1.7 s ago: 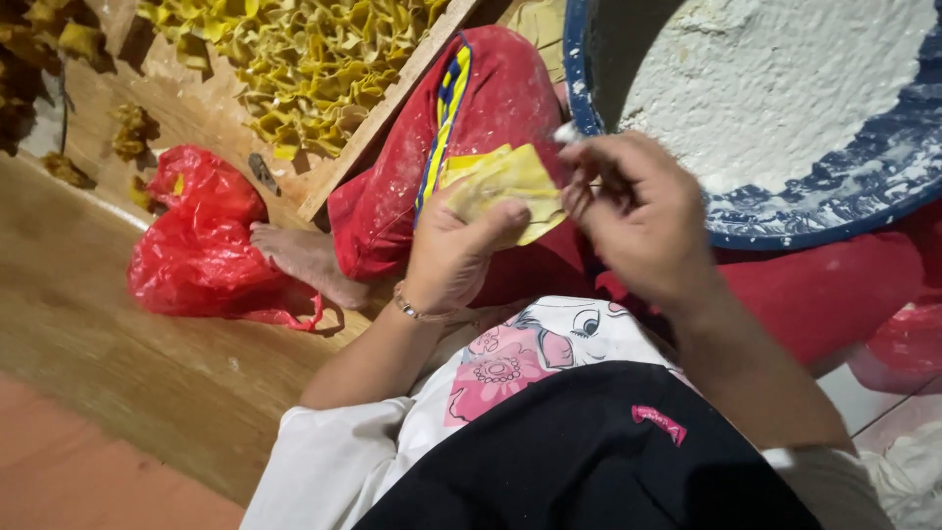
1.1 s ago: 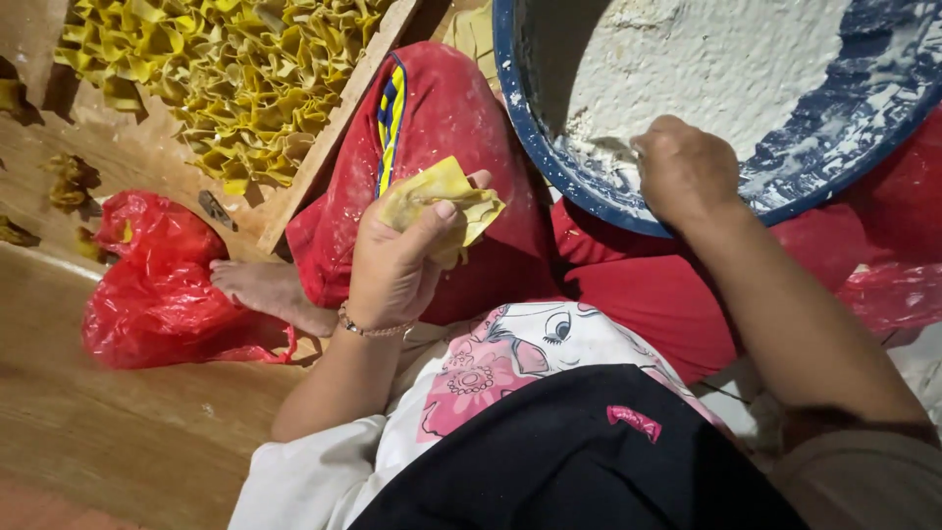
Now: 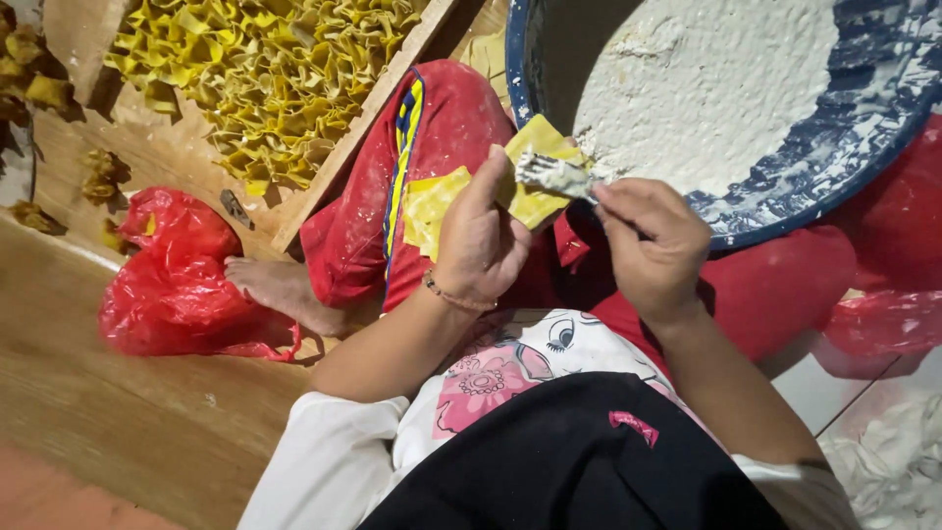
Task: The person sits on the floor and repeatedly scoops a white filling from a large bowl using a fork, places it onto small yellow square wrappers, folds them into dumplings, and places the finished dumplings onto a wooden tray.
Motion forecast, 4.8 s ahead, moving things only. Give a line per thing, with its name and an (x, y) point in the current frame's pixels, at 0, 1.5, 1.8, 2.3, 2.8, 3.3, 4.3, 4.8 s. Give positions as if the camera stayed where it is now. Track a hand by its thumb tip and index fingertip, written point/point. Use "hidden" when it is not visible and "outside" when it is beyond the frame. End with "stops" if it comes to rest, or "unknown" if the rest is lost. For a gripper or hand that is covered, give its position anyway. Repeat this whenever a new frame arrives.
metal fork: (567, 180) (604, 218) (649, 216) (674, 223) (650, 184) (684, 155) (692, 153) (702, 158)
yellow dumpling wrapper: (539, 171) (564, 245) (566, 208) (603, 213) (585, 221) (405, 217) hidden hidden
left hand: (502, 152)/(512, 167) (543, 182)/(558, 212) (540, 152)/(543, 201) (567, 226)/(577, 203) (577, 220)/(589, 182) (426, 205)/(423, 189) (265, 212)/(261, 198) (266, 193)/(258, 176)
right hand: (593, 204)/(592, 191) (649, 216)/(640, 199) (615, 228)/(629, 203) (628, 215)/(632, 218) (604, 218)/(628, 185) (624, 182)/(651, 165) (645, 173)/(662, 165) (652, 181)/(670, 174)

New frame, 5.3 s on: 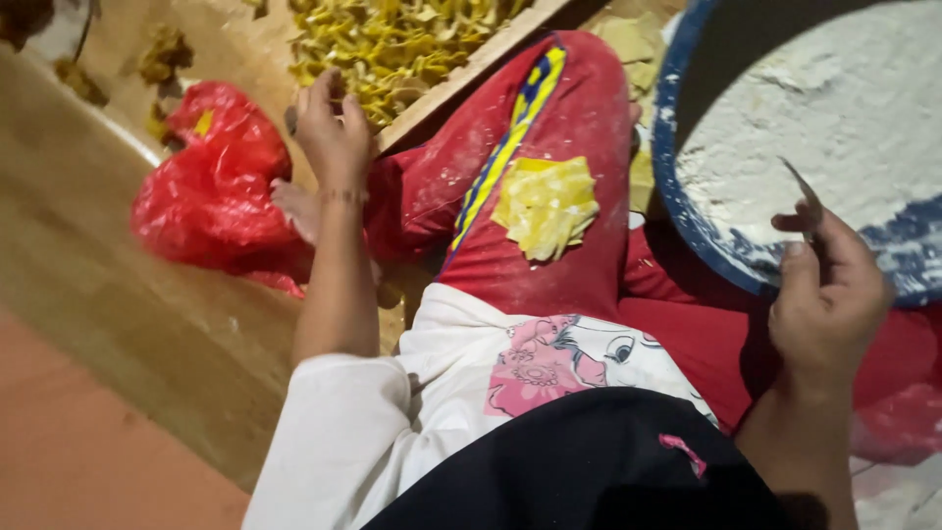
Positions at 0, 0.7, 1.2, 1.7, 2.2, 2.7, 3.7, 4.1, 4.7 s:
metal fork: (807, 199) (789, 244) (760, 208) (773, 234) (755, 248) (744, 251) (715, 241) (793, 267) (856, 350)
stack of yellow wrappers: (546, 205) (581, 210) (555, 213) stops
yellow dumpling wrapper: hidden hidden (530, 155) (596, 178) (604, 179) (615, 180) (700, 214) (725, 247) (764, 298)
left hand: (343, 99)/(337, 71) (582, 181)/(577, 187) (513, 145)/(516, 123) (579, 155)/(586, 159) (586, 157)/(590, 163) (597, 159)/(603, 152) (667, 188)/(694, 187) (704, 212)/(722, 218) (754, 305)/(775, 289)
right hand: (799, 245)/(803, 204) (811, 253)/(786, 244) (804, 243)/(776, 247) (798, 246)/(790, 237) (780, 258)/(770, 253) (767, 261)/(754, 252) (743, 268)/(746, 258) (750, 282)/(779, 263) (769, 299)/(799, 299)

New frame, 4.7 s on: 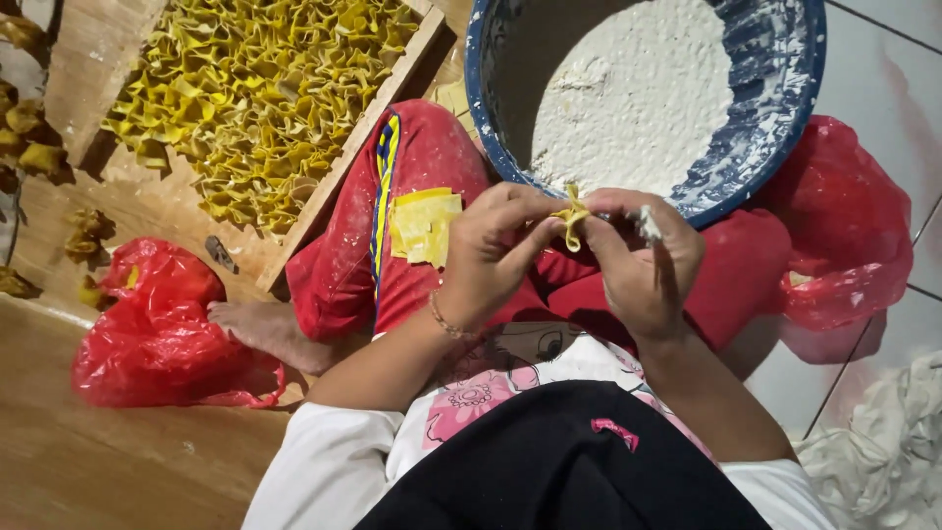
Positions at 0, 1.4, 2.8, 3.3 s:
metal fork: (649, 227) (589, 154) (620, 178) (625, 174)
stack of yellow wrappers: (424, 225) (424, 225) (414, 154) hidden
yellow dumpling wrapper: (571, 216) (248, 219) hidden hidden
left hand: (565, 223)/(569, 204) (249, 227)/(247, 215) (472, 191)/(469, 199) (498, 180)/(494, 178)
right hand: (579, 218)/(594, 207) (604, 166)/(598, 140) (626, 181)/(622, 164) (630, 182)/(630, 170)

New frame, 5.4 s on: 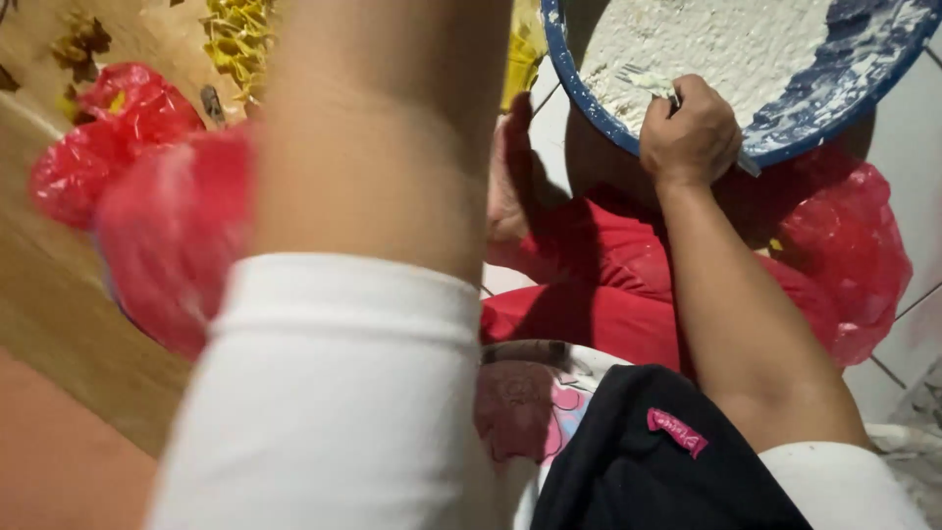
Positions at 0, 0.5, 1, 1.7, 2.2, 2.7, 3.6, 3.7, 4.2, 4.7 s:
metal fork: (659, 90) (685, 88) (674, 90) (687, 22) (687, 53) (682, 122) (669, 113) (668, 114) (667, 112) (676, 100)
large blue bowl of filling: (733, 22) outside outside outside outside outside outside outside outside outside
right hand: (674, 105)/(672, 116) (688, 98)/(689, 104) (675, 96)/(678, 106) (696, 35)/(703, 30) (693, 50)/(702, 67) (677, 123)/(689, 137) (672, 109)/(676, 113) (671, 110)/(677, 114) (672, 112)/(676, 121) (678, 102)/(683, 104)

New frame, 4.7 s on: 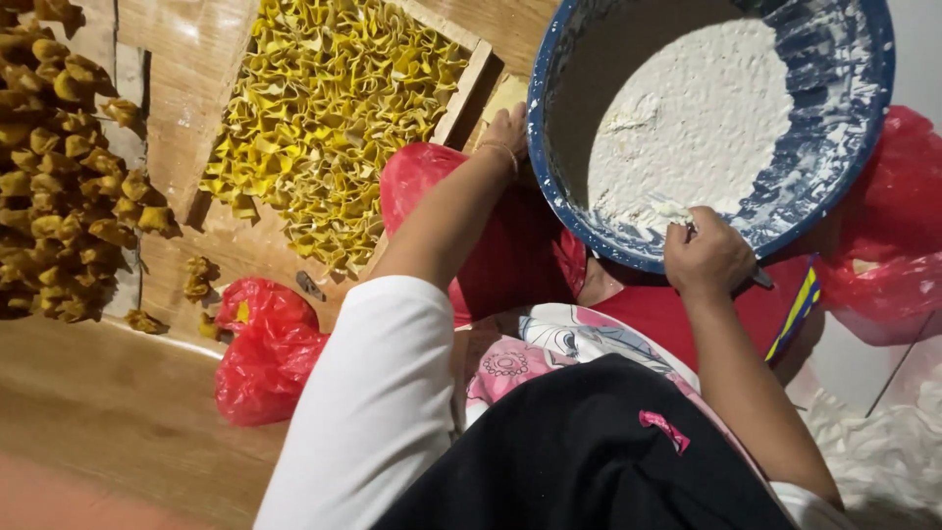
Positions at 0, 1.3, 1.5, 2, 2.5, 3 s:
metal fork: (683, 222) (564, 212) (538, 198) (521, 213) (514, 214) (529, 199)
stack of yellow wrappers: hidden (473, 224) (483, 220) (456, 215) (469, 214) (483, 206)
large blue bowl of filling: (709, 96) (667, 118) stops
left hand: (528, 140)/(528, 132) (467, 220)/(474, 203) (468, 218)/(482, 194) (421, 195)/(438, 171) (476, 219)/(470, 191) (487, 210)/(484, 199)
right hand: (686, 225)/(690, 224) (554, 225)/(555, 206) (514, 211)/(520, 203) (504, 236)/(500, 222) (493, 227)/(501, 219) (505, 216)/(520, 211)

